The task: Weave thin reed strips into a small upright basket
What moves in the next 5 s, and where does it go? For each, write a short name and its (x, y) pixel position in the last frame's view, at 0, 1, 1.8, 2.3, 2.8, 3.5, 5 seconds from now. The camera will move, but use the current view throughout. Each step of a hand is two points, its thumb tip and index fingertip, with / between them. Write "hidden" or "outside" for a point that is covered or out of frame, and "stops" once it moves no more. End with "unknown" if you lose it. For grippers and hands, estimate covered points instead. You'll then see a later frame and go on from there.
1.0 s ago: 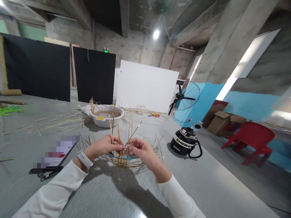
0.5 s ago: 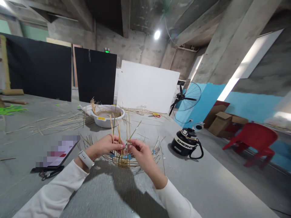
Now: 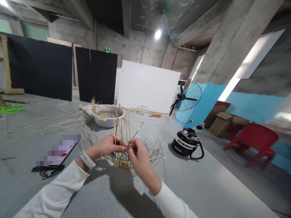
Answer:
olive-green reed strip: (136, 133) (131, 132) (136, 131) (135, 129) (137, 132) (144, 137) (126, 129)
left hand: (127, 150)/(128, 150) (127, 145)/(125, 148) (127, 148)/(126, 151) (125, 148)/(127, 145) (127, 150)/(127, 150) (123, 140)/(125, 140) (129, 152)/(126, 148)
right hand: (131, 147)/(129, 145) (132, 143)/(131, 144) (130, 145)/(127, 148) (127, 146)/(126, 141) (130, 142)/(130, 144) (136, 139)/(136, 144) (127, 150)/(130, 154)

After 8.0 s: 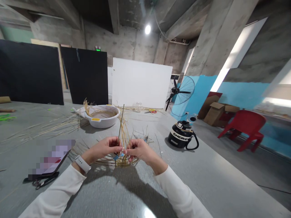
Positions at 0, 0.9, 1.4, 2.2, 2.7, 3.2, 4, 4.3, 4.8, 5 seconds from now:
small woven reed basket: (122, 159) (122, 160) (121, 159) (123, 159) (124, 158) (123, 158) (121, 157) (121, 156) (119, 153) (119, 154)
olive-green reed strip: (120, 133) (120, 133) (118, 133) (120, 133) (119, 133) (118, 133) (117, 131) (118, 130) (112, 129) (115, 130)
left hand: (123, 149)/(122, 148) (124, 150)/(123, 144) (124, 144)/(122, 148) (125, 142)/(122, 151) (124, 141)/(121, 150) (126, 145)/(124, 150) (123, 143)/(121, 147) (123, 142)/(121, 146) (123, 140)/(118, 145) (123, 143)/(120, 147)
right hand: (123, 153)/(130, 151) (122, 154)/(129, 152) (122, 152)/(129, 150) (124, 146)/(129, 151) (126, 146)/(128, 150) (124, 145)/(128, 151) (124, 143)/(126, 149) (125, 143)/(127, 148) (125, 143)/(125, 148) (125, 146)/(125, 151)

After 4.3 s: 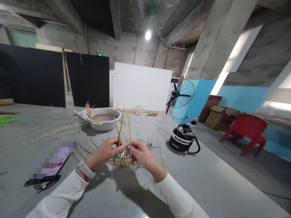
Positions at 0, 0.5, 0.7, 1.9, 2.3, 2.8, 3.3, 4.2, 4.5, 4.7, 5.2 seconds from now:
olive-green reed strip: (120, 133) (114, 132) (117, 133) (116, 132) (114, 132) hidden hidden hidden hidden hidden hidden
left hand: (125, 146)/(123, 149) (125, 144)/(120, 148) (125, 146)/(122, 150) (125, 144)/(120, 145) (124, 145)/(121, 143) (125, 144)/(125, 145) (126, 146)/(126, 145) (125, 145)/(124, 142) (125, 143)/(122, 141) (125, 143)/(123, 141) (125, 150)/(124, 145)
right hand: (127, 146)/(129, 151) (127, 146)/(127, 152) (127, 149)/(126, 154) (125, 149)/(124, 151) (125, 146)/(126, 148) (128, 144)/(128, 147) (126, 145)/(128, 148) (127, 143)/(127, 147) (127, 144)/(126, 147) (126, 147)/(123, 148) (126, 153)/(125, 157)

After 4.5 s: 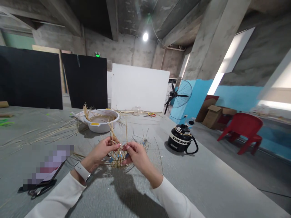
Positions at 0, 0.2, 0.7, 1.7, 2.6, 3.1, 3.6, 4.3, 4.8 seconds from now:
small woven reed basket: (118, 159) (118, 159) (118, 162) (118, 162) (120, 160) (121, 162) (118, 163) (116, 165) (115, 163)
left hand: (123, 145)/(120, 143) (123, 145)/(121, 143) (122, 152)/(122, 147) (123, 149)/(121, 153) (122, 144)/(121, 147) (123, 147)/(122, 151) (123, 148)/(123, 149) (124, 149)/(123, 151) (122, 146)/(122, 148)
right hand: (124, 145)/(124, 149) (124, 149)/(121, 150) (124, 155)/(122, 159) (123, 145)/(123, 150) (128, 145)/(129, 149) (135, 140)/(134, 139) (125, 157)/(119, 142) (120, 156)/(119, 140) (122, 157)/(119, 143)

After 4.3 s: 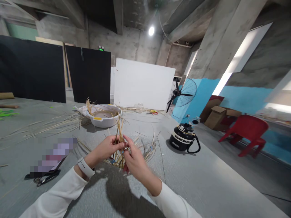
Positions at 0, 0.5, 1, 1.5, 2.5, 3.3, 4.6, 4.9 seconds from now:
small woven reed basket: (119, 160) (118, 158) (123, 157) (125, 156) (123, 157) (122, 155) stops
left hand: (128, 144)/(126, 146) (125, 142)/(125, 143) (126, 144)/(126, 139) (122, 147)/(123, 146) (126, 145)/(125, 150) (126, 140)/(122, 143) (127, 142)/(126, 143) (126, 142)/(126, 141)
right hand: (123, 152)/(122, 135) (125, 152)/(122, 139) (127, 146)/(127, 149) (128, 145)/(129, 147) (125, 147)/(123, 138) (127, 144)/(132, 130) (128, 140)/(131, 143) (127, 142)/(130, 145)

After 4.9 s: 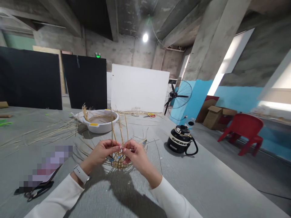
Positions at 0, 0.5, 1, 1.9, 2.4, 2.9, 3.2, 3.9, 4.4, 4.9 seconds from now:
right hand: (121, 148)/(124, 150) (120, 149)/(124, 151) (123, 146)/(124, 149) (122, 149)/(121, 152) (122, 151)/(120, 153) (124, 148)/(121, 149) (125, 145)/(124, 149) (122, 151)/(121, 155) (121, 153)/(122, 149) (122, 156)/(120, 154)

